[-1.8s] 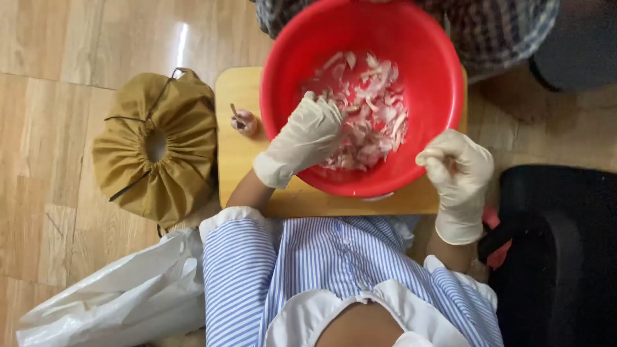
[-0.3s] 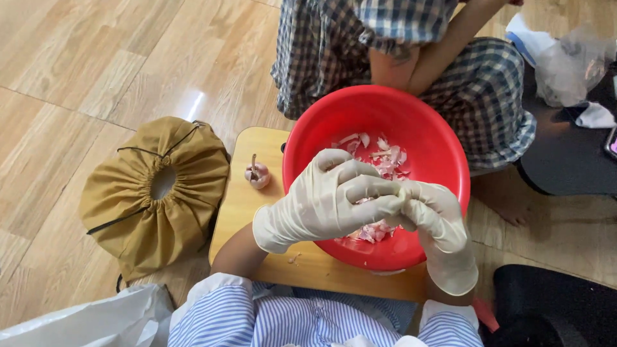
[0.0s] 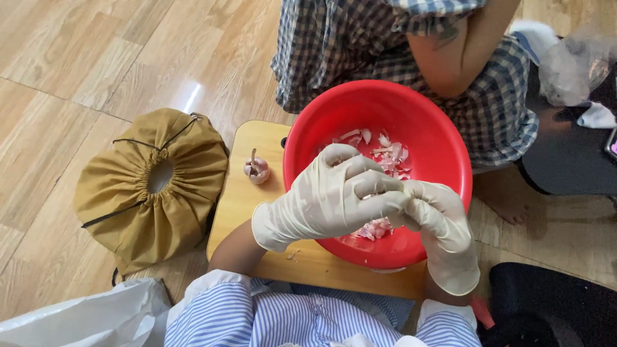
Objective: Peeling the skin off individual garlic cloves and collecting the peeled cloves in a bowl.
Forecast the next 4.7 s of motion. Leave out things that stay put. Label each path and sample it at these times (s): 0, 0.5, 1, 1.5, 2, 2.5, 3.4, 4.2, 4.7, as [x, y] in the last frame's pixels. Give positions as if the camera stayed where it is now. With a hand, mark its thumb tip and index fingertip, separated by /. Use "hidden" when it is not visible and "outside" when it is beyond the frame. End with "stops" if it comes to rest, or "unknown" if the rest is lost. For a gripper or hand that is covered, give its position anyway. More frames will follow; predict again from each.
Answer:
left hand: [410, 199]/[397, 195] [402, 194]/[391, 189] [404, 204]/[392, 196] [402, 197]/[394, 180] [402, 202]/[394, 191] [396, 190]/[395, 182] [397, 183]/[395, 179] [400, 196]/[391, 188] [391, 192]/[398, 194]
right hand: [406, 194]/[397, 208] [401, 200]/[393, 217] [403, 192]/[394, 210] [405, 188]/[391, 202] [410, 192]/[387, 197] [406, 196]/[379, 197] [402, 183]/[413, 177] [405, 189]/[417, 177] [392, 200]/[404, 206]

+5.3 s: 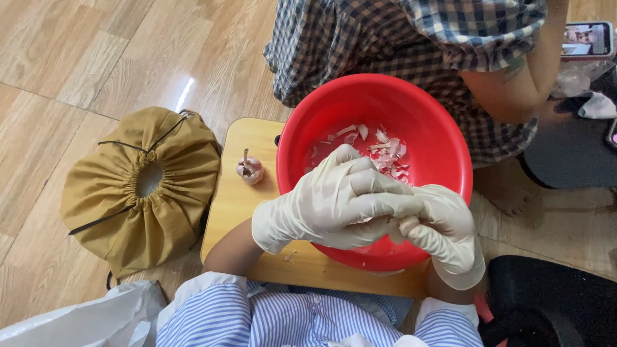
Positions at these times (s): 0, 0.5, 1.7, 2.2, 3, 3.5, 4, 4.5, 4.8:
left hand: [395, 202]/[415, 204] [402, 202]/[418, 209] [396, 224]/[415, 211] [393, 218]/[411, 220] [377, 247]/[372, 240] [383, 225]/[378, 219] [400, 230]/[388, 217] [408, 227]/[402, 204] [406, 218]/[398, 194]
right hand: [406, 222]/[382, 217] [414, 244]/[410, 246] [421, 220]/[398, 221] [418, 224]/[366, 198] [392, 246]/[370, 240] [402, 224]/[387, 231] [402, 201]/[394, 229] [398, 179]/[388, 204] [405, 177]/[398, 192]

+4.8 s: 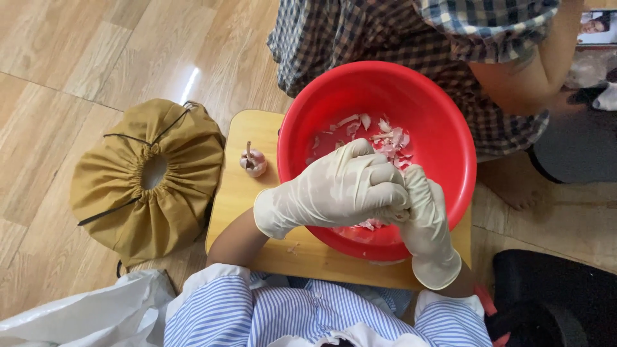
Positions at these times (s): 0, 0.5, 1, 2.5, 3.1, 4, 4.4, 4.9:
purple-white garlic bulb: hidden hidden hidden hidden hidden [402, 153] [416, 142] [403, 149]
left hand: [405, 222]/[397, 198] [400, 203]/[393, 192] [397, 202]/[398, 184] [356, 164]/[355, 145] [377, 207]/[389, 180] [392, 161]/[407, 138] [407, 163]/[402, 119] [396, 152]/[400, 131]
right hand: [407, 178]/[400, 193] [413, 180]/[405, 195] [424, 194]/[414, 207] [424, 186]/[413, 156] [408, 179]/[418, 142] [388, 172]/[403, 123] [403, 159]/[425, 122] [407, 149]/[423, 123]

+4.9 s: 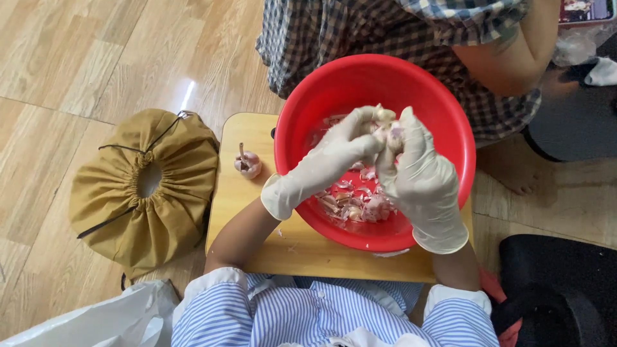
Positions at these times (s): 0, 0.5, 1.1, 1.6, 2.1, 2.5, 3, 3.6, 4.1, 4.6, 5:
purple-white garlic bulb: [389, 135] [386, 147] [391, 141] [375, 143] [352, 136] [356, 150] [355, 145] [362, 139] [378, 166] stops
left hand: [383, 139]/[388, 118] [385, 147]/[375, 168] [390, 149]/[375, 169] [387, 138]/[383, 128] [375, 129]/[368, 127] [388, 166]/[380, 137] [375, 160]/[372, 137] [376, 145]/[371, 120] [371, 164]/[396, 126] [374, 187]/[386, 144] [376, 182]/[377, 146]
right hand: [393, 135]/[407, 107] [390, 146]/[398, 114] [391, 144]/[395, 117] [385, 130]/[380, 119] [361, 159]/[366, 124] [364, 158]/[368, 146] [359, 158]/[367, 139] [364, 148]/[373, 121] [369, 171]/[390, 148] [374, 167]/[381, 150] [383, 169]/[380, 160]

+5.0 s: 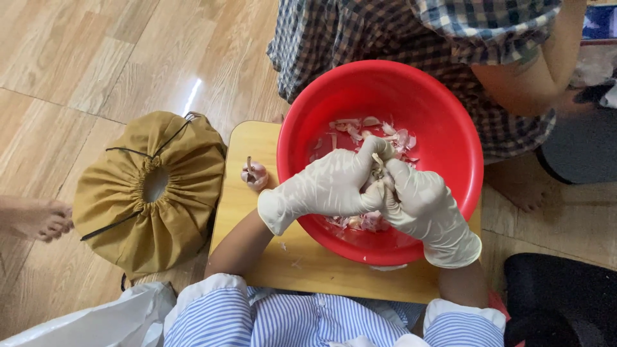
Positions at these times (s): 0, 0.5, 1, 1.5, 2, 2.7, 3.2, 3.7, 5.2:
purple-white garlic bulb: [382, 175] [380, 149] hidden hidden hidden hidden hidden hidden hidden
garlic clove with pinkish-brown skin: hidden hidden [419, 139] [411, 138] [390, 141] [392, 135] [391, 141] [394, 137] [390, 150]
left hand: [380, 191]/[382, 154] [376, 165]/[370, 145] [343, 185]/[355, 158] [347, 173]/[356, 157] [389, 159]/[392, 123] [376, 152]/[386, 129] [377, 153]/[378, 145] [381, 151]/[384, 135] [384, 156]/[374, 149]
right hand: [387, 177]/[384, 168] [418, 132]/[400, 135] [411, 138]/[404, 128] [398, 140]/[387, 135] [387, 148]/[385, 138] [388, 142]/[387, 132] [395, 150]/[387, 130] [389, 149]/[389, 133] [389, 149]/[381, 143]

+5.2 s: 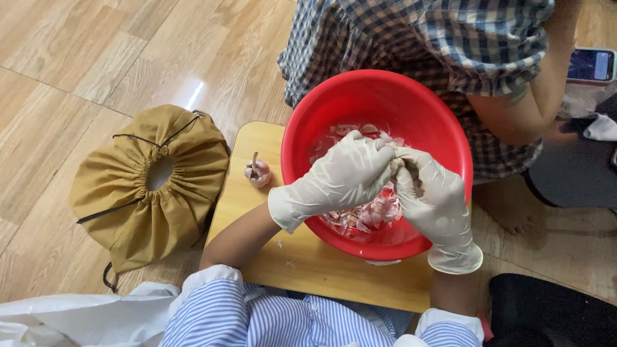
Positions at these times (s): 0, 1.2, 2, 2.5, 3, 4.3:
garlic clove with pinkish-brown skin: [400, 164] [401, 167] [393, 163] [388, 161] [391, 153] [407, 169]
left hand: [394, 170]/[385, 163] [401, 173]/[399, 164] [383, 168]/[395, 172] [392, 154]/[404, 161] [391, 150]/[408, 140] [413, 177]/[400, 151]
right hand: [400, 163]/[393, 157] [403, 169]/[401, 151] [383, 168]/[385, 157] [394, 180]/[379, 168] [403, 170]/[397, 149] [407, 169]/[400, 162]

